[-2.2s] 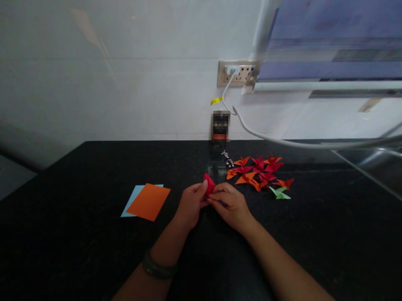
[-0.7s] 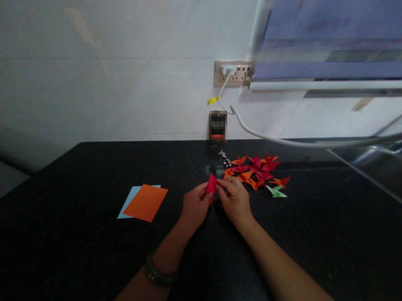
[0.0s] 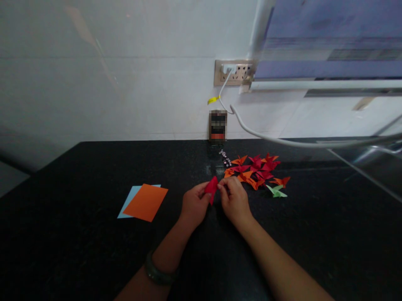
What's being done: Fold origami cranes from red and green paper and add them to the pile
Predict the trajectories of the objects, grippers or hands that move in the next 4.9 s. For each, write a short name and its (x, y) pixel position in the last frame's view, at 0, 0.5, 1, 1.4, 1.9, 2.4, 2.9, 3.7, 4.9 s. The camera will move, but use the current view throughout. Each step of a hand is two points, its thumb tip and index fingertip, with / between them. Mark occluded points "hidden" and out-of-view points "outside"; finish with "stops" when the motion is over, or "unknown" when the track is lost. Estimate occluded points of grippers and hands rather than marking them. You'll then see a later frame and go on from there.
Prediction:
right hand: (223, 186)/(219, 188) (221, 184)/(216, 180) (221, 184)/(218, 187) (220, 185)/(218, 182) (217, 187)/(214, 186) (217, 186)/(214, 188) (218, 188)/(215, 188) (215, 193)/(213, 197) (218, 191)/(216, 189)

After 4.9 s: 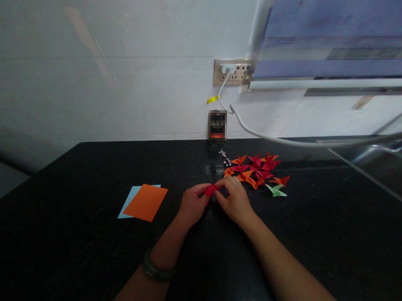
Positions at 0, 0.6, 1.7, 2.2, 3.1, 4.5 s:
left hand: (211, 192)/(214, 186) (212, 195)/(214, 193) (207, 189)/(209, 185) (206, 182)/(213, 187) (212, 190)/(216, 192) (208, 184)/(212, 191)
right hand: (217, 190)/(215, 189) (217, 191)/(215, 192) (212, 195)/(203, 188) (211, 193)/(205, 188) (217, 188)/(217, 196) (212, 189)/(212, 191)

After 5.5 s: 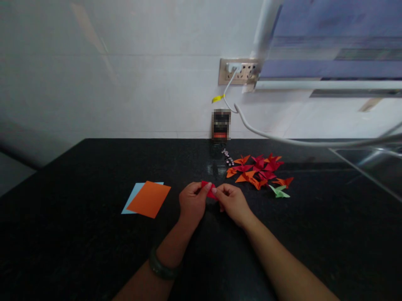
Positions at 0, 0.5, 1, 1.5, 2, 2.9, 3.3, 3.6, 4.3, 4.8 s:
red folded origami paper: (210, 191) (209, 189) (208, 191) (206, 185) (215, 191) (213, 189) (211, 188) (209, 186) (210, 186) (205, 184)
left hand: (210, 185)/(211, 187) (211, 183)/(212, 187) (204, 178)/(206, 187) (201, 176)/(204, 178) (216, 187)/(215, 189) (215, 188)/(216, 189) (212, 188)/(214, 191) (212, 188)/(215, 190) (212, 189)/(214, 194) (208, 182)/(210, 187)
right hand: (212, 189)/(217, 197) (211, 190)/(212, 195) (210, 193)/(217, 204) (213, 191)/(215, 200) (218, 186)/(218, 191) (218, 188)/(218, 190) (216, 189)/(217, 193) (217, 190)/(213, 193) (218, 188)/(217, 194) (212, 194)/(206, 192)

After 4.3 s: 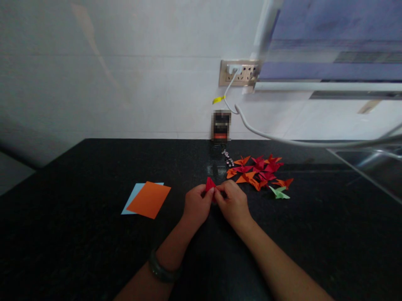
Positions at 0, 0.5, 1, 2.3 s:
left hand: (212, 189)/(214, 195) (208, 182)/(211, 188) (213, 186)/(212, 190) (209, 182)/(210, 186)
right hand: (218, 189)/(217, 194) (212, 195)/(206, 193) (216, 188)/(215, 195) (211, 196)/(207, 195)

